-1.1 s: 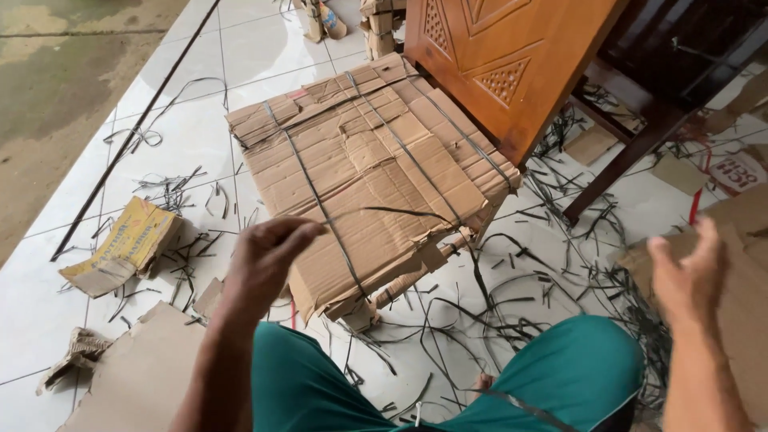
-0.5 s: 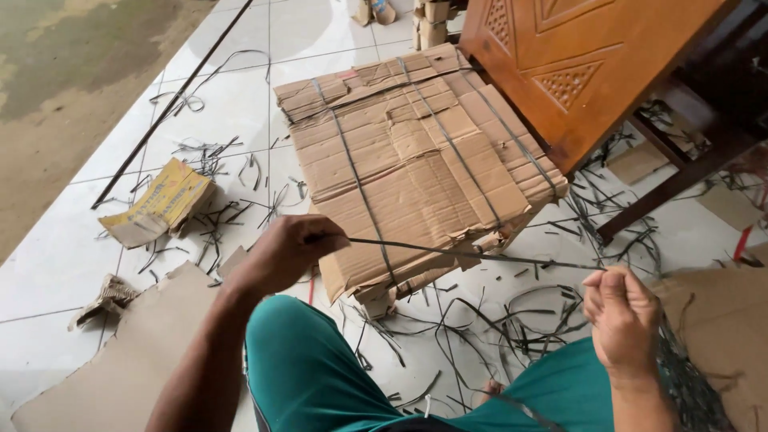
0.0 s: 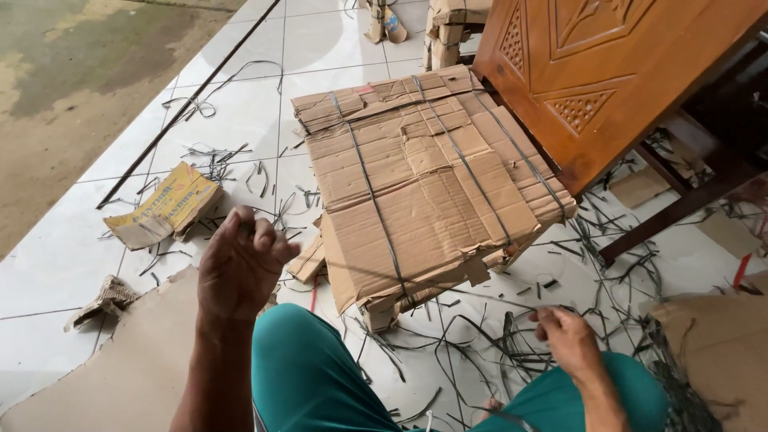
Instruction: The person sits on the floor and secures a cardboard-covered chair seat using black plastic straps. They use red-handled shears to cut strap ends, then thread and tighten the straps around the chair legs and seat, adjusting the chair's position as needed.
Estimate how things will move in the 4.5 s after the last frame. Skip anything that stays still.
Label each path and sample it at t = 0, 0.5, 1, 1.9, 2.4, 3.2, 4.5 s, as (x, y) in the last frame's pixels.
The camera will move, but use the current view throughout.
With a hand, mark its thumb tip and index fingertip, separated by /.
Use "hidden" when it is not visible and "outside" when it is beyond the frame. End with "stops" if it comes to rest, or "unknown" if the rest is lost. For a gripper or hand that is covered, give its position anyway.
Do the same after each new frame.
black plastic strap: (414, 284) (432, 295) (448, 237) (484, 166) (489, 136) (525, 161) (478, 202)
left hand: (239, 221)/(250, 231) (429, 301)/(444, 296) (344, 262)/(345, 268) (364, 202)/(364, 208) (387, 196)/(389, 201) (437, 191)/(432, 193) (401, 284)/(395, 297)
right hand: (543, 309)/(534, 315) (436, 303)/(414, 283) (561, 215)/(541, 218) (559, 257)/(551, 247) (555, 260)/(547, 251) (607, 244)/(601, 235) (571, 294)/(564, 297)

